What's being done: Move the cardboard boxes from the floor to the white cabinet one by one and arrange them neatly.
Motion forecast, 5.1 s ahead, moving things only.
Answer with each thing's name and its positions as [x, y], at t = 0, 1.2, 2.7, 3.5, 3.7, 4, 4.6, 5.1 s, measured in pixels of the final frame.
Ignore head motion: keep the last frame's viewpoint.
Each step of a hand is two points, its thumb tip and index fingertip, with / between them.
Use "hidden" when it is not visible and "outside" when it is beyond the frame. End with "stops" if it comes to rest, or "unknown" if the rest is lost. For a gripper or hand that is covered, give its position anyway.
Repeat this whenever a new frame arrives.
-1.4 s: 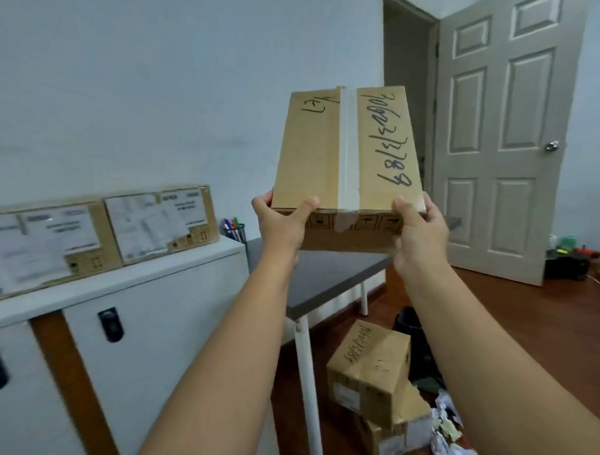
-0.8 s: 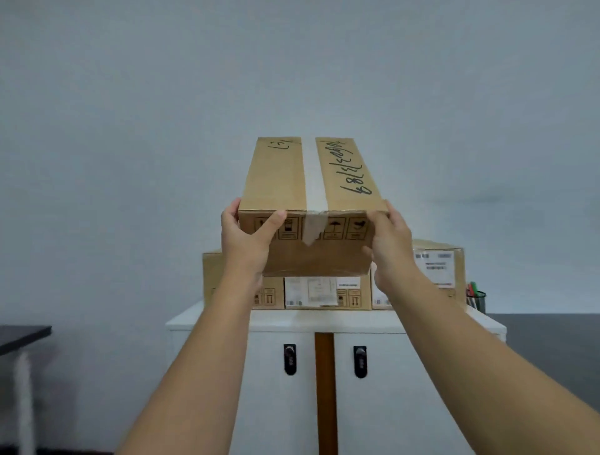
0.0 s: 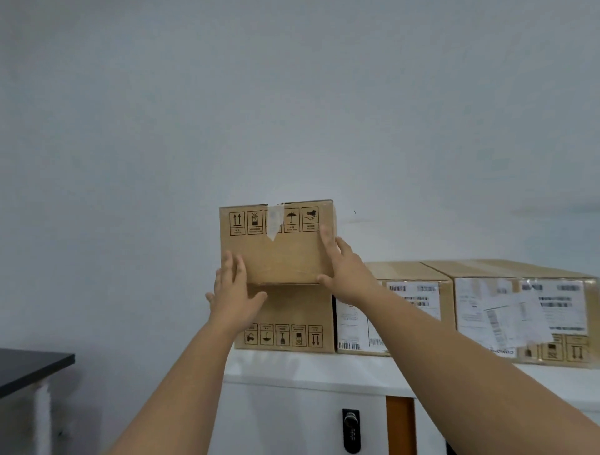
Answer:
cardboard box marked 21/57: hidden hidden outside hidden hidden hidden hidden [522, 202]
left hand: [265, 289]/[237, 253] [360, 262]/[336, 235] outside outside unknown
right hand: [315, 275]/[324, 223] [493, 317]/[502, 268] unknown

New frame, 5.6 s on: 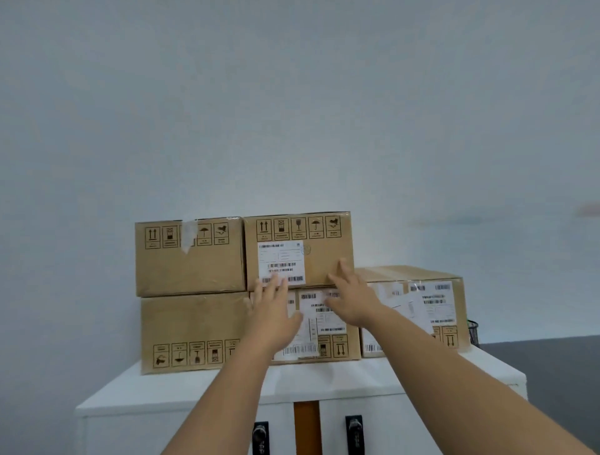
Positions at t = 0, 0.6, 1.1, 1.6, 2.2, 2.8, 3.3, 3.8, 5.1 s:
cardboard box marked 21/57: [298, 250] [284, 248] stops
cardboard box marked 37/57: outside outside outside outside outside outside hidden hidden [441, 241]
left hand: [302, 306]/[282, 272] [437, 305]/[420, 272] outside outside outside outside outside unknown
right hand: [323, 298]/[330, 270] [475, 317]/[472, 284] outside outside outside outside unknown

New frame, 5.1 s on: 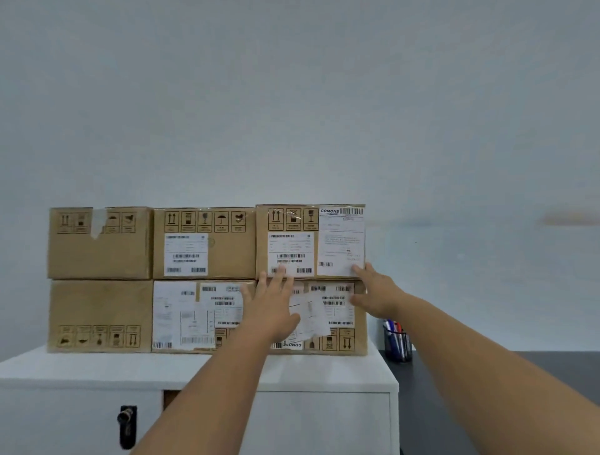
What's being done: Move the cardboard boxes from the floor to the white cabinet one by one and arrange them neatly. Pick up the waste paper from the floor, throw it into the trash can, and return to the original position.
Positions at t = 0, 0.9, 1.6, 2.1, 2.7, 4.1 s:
cardboard box marked 37/57: [310, 241] [331, 254] hidden hidden hidden hidden
left hand: [298, 311]/[289, 271] outside outside unknown
right hand: [347, 299]/[352, 267] outside unknown

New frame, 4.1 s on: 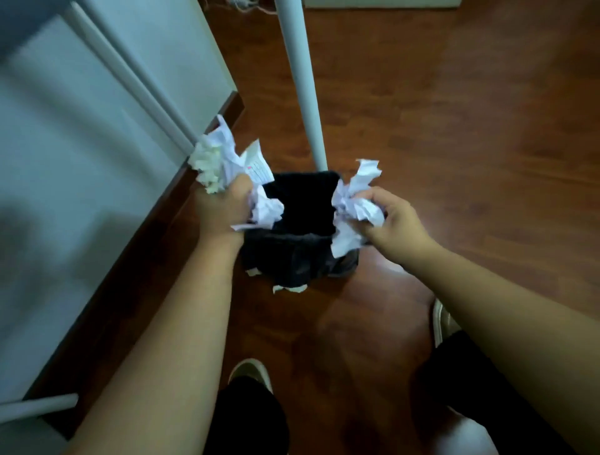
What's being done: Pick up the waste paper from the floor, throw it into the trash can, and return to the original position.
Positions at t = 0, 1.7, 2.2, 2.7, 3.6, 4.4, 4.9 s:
trash can with black liner: [300, 228] [300, 228] [300, 228] [300, 228] [376, 220] [270, 373] outside
bunch of white and yellow crumpled paper: [232, 174] [363, 203] [363, 203] [363, 203] [363, 203] [244, 389] outside
bunch of white crumpled paper: [356, 206] [404, 196] [404, 196] [404, 196] hidden [273, 305] outside
small pale yellow paper scrap: [253, 272] [253, 272] [253, 272] [302, 318] hidden hidden hidden
long pale yellow paper scrap: [291, 288] [291, 288] [291, 288] [337, 321] [413, 194] [299, 372] outside
left hand: [245, 176]/[226, 176] [264, 200]/[276, 194] [253, 285]/[265, 253] [300, 325]/[298, 321] [336, 212]/[333, 224] outside outside
right hand: [350, 221]/[347, 210] [327, 253]/[317, 253] [282, 300]/[267, 274] [340, 319]/[339, 323] [433, 191]/[435, 211] [337, 354]/[320, 319] outside

